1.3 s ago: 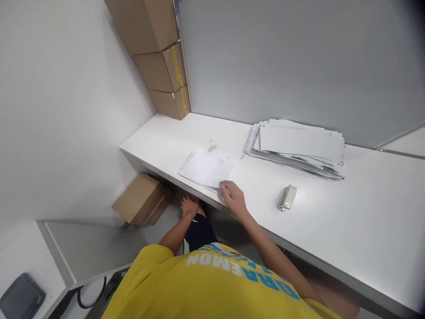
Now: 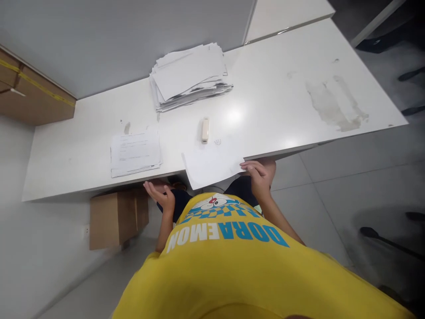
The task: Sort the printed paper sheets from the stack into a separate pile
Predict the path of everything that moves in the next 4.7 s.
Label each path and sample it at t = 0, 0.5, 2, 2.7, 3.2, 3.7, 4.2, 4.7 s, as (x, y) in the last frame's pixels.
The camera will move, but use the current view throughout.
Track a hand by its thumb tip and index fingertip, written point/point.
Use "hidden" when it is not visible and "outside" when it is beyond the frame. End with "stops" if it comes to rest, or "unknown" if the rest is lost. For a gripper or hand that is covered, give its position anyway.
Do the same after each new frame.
mostly blank white paper sheet: (214, 165) (225, 158) (215, 143) stops
left hand: (162, 186)/(148, 181) (210, 160)/(208, 145) (208, 157)/(197, 135) (208, 157)/(197, 134) (211, 156)/(199, 134) (211, 156)/(199, 136) (211, 157)/(201, 137) (204, 140)/(192, 123)
right hand: (249, 165)/(243, 170) (260, 166)/(253, 168) (242, 156)/(236, 161) stops

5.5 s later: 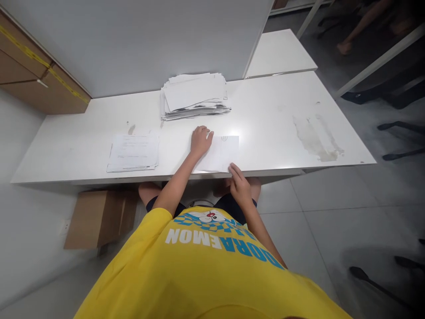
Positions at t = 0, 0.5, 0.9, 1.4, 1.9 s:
mostly blank white paper sheet: (216, 154) (216, 154) (212, 158) (275, 34) (184, 89)
small cream stapler: (207, 134) (205, 138) (204, 141) (203, 144) (203, 144)
left hand: (211, 132)/(212, 133) (208, 133)/(210, 131) (204, 127)/(206, 122) (186, 137)/(189, 133) (189, 139)/(190, 133)
right hand: (233, 179)/(226, 167) (236, 176)/(227, 169) (233, 178)/(227, 168) (272, 105)/(268, 100) (203, 103)/(203, 99)

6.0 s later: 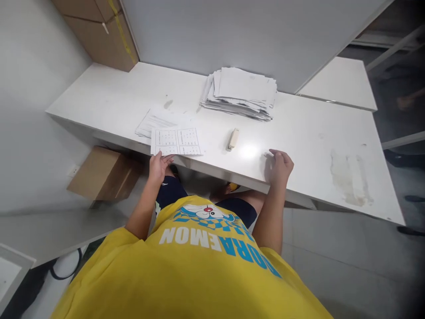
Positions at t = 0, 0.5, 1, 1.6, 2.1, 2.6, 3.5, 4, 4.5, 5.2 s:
white sheet with faint text lines: (175, 142) (167, 127) (156, 123) (130, 94) (172, 138) (202, 168) (228, 172) (223, 161) (228, 151) (227, 152)
left hand: (160, 150)/(163, 149) (144, 124)/(146, 130) (123, 109)/(136, 111) (92, 87)/(97, 79) unknown
right hand: (278, 155)/(270, 152) (274, 154)/(267, 151) (274, 153)/(266, 151) (274, 153)/(266, 150) (247, 170)/(237, 169) (215, 171)/(207, 165) (255, 184)/(254, 180) (249, 173)/(247, 168) (232, 154)/(232, 144) (229, 157)/(226, 144)

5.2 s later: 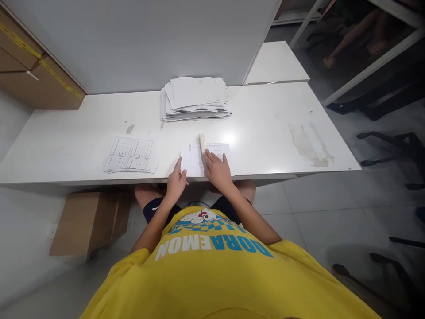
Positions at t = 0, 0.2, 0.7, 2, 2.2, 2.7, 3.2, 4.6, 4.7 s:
white sheet with faint text lines: (204, 160) (197, 166) (199, 56) (196, 88) stops
white sheet with printed grids: (131, 154) (131, 154) (131, 154) (130, 158) (131, 155) (188, 171) (195, 174) (197, 161) (199, 161)
left hand: (187, 170)/(181, 157) (179, 172)/(174, 152) (164, 71)/(166, 68) (152, 170)/(139, 162) (148, 165)/(145, 163) (194, 191)/(196, 188) (198, 191)/(206, 182) (174, 176)/(181, 160) (176, 176)/(183, 159)
right hand: (207, 165)/(201, 153) (212, 159)/(207, 146) (221, 151)/(223, 142) (224, 155)/(225, 147) (225, 156)/(227, 148) (206, 187)/(210, 172) (217, 175)/(219, 164) (216, 161)/(210, 155) (218, 160)/(212, 154)

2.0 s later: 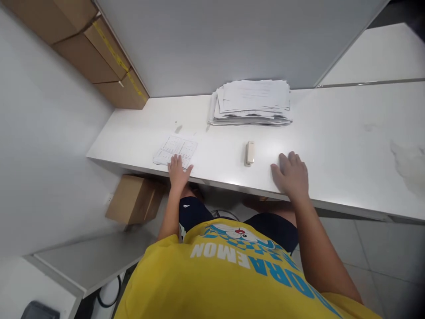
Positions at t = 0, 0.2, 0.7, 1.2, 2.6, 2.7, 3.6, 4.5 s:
white sheet with printed grids: (177, 151) (178, 148) (229, 173) (237, 178) (249, 164) (250, 164) (266, 171) (270, 171)
small cream stapler: (250, 153) (250, 153) (250, 153) (250, 153) (250, 153) (250, 153) (249, 132) (253, 132)
left hand: (191, 164)/(181, 155) (189, 160)/(186, 157) (230, 195)/(232, 193) (235, 196)/(246, 189) (211, 175)/(222, 161) (213, 175)/(224, 160) (254, 146)/(258, 138) (251, 149)/(256, 138)
right hand: (273, 164)/(277, 155) (276, 165)/(278, 157) (246, 195)/(253, 180) (263, 185)/(266, 173) (264, 170)/(256, 161) (267, 169)/(259, 160) (286, 158)/(275, 151) (286, 155)/(277, 149)

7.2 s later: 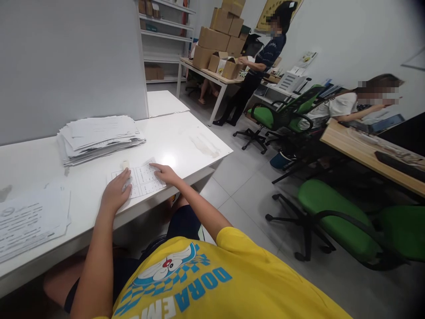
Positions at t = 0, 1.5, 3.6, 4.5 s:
white sheet with printed grids: (137, 183) (144, 186) (112, 140) (112, 140)
white sheet with logo and bold text: (23, 223) (23, 223) (56, 229) (117, 224)
small cream stapler: (126, 167) (128, 174) (137, 180) (137, 180)
left hand: (131, 184)/(131, 170) (127, 192)/(133, 179) (103, 219)/(104, 218) (131, 238)/(136, 221)
right hand: (156, 172)/(149, 165) (157, 176)/(149, 171) (147, 161)/(144, 159) (145, 167)/(142, 161)

